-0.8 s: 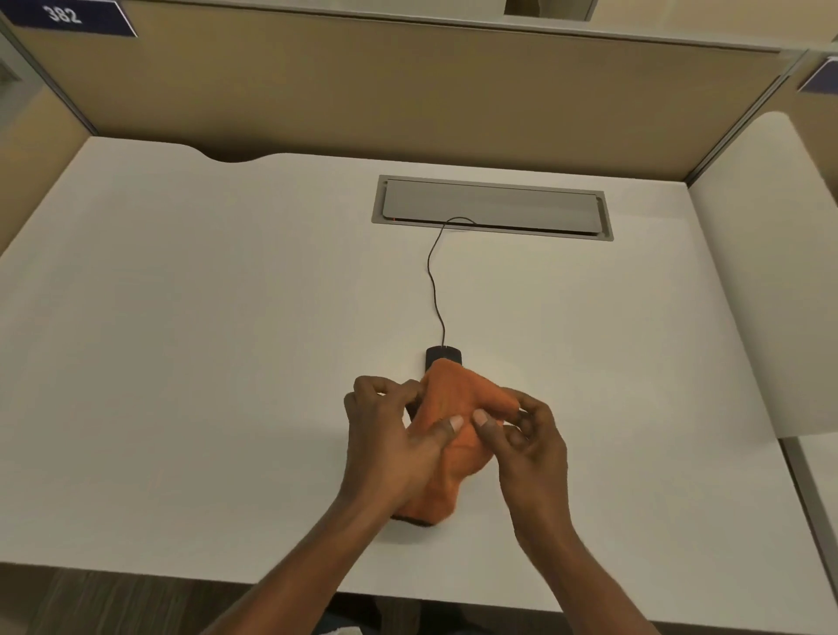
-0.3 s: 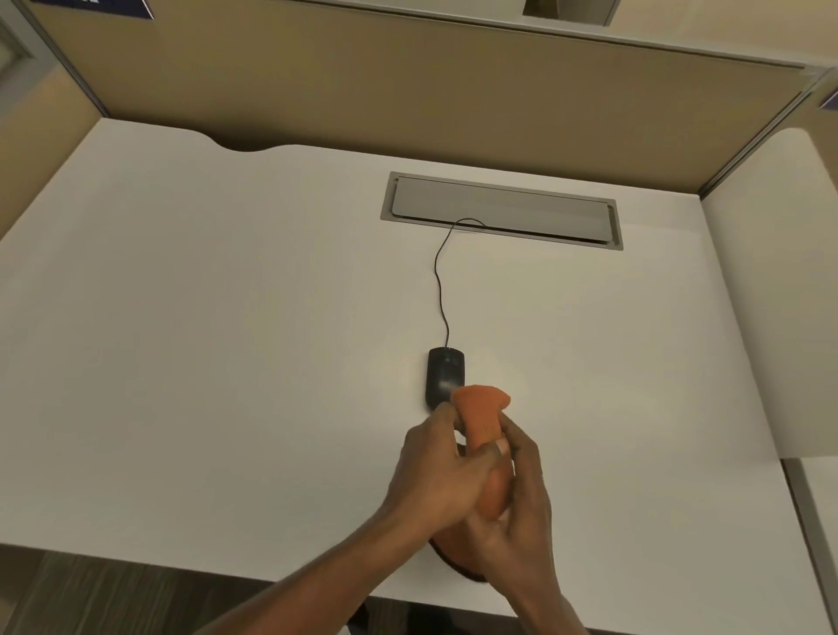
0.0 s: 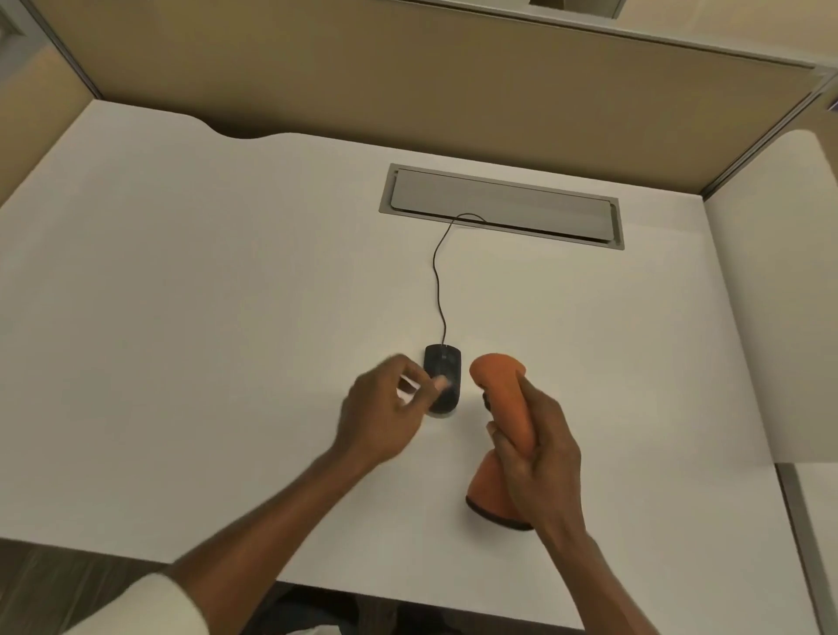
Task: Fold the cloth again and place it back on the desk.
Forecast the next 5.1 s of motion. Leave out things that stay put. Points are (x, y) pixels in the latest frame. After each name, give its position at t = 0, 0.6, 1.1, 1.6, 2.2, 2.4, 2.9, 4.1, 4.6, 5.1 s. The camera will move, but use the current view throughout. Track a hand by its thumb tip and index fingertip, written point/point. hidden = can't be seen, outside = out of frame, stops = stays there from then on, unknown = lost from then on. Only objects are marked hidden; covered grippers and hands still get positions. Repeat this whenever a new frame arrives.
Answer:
orange cloth with dark trim: (504, 439) (492, 384) (501, 413) (481, 390) (488, 389) (485, 387) (486, 460) (473, 479) (504, 481) (511, 487)
left hand: (445, 380)/(426, 379) (459, 419)/(419, 322) (453, 418)/(420, 326) (456, 417)/(418, 322) (455, 420)/(419, 326) (457, 421)/(419, 325) (454, 418)/(424, 326) (455, 418)/(428, 326) (470, 433)/(423, 321) (467, 403)/(476, 363)
right hand: (496, 429)/(520, 379) (472, 396)/(460, 343) (511, 435)/(462, 393) (464, 413)/(439, 362) (471, 407)/(453, 356) (455, 388)/(455, 344) (473, 486)/(465, 406) (454, 483)/(465, 407) (488, 485)/(513, 410) (523, 451)/(522, 404)

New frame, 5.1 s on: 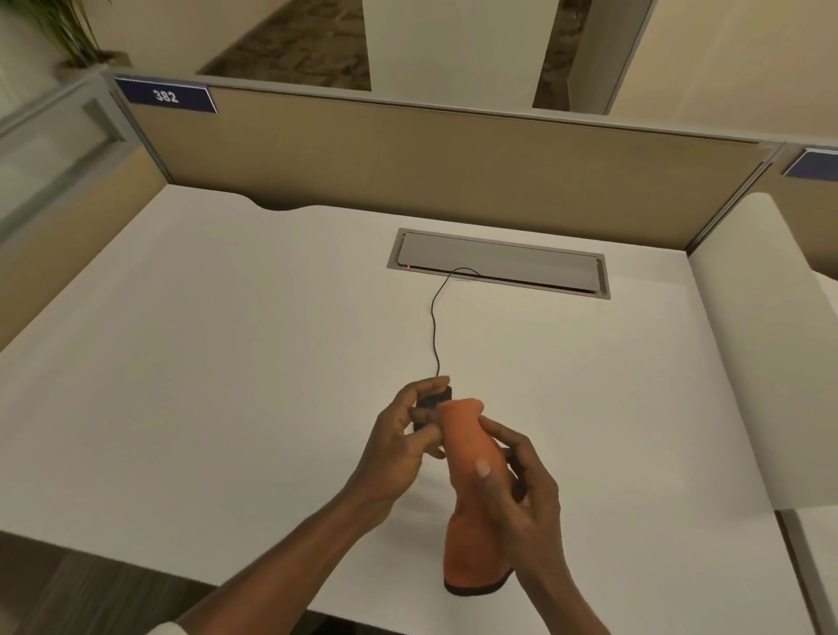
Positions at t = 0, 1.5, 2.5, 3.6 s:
orange cloth with dark trim: (475, 498) (379, 351) (307, 259) (340, 253)
left hand: (442, 423)/(450, 387) (317, 338)/(317, 322) (283, 221)/(276, 216) (322, 283)/(324, 231)
right hand: (479, 458)/(487, 422) (451, 316)/(434, 304) (353, 233)/(355, 228) (347, 275)/(375, 241)

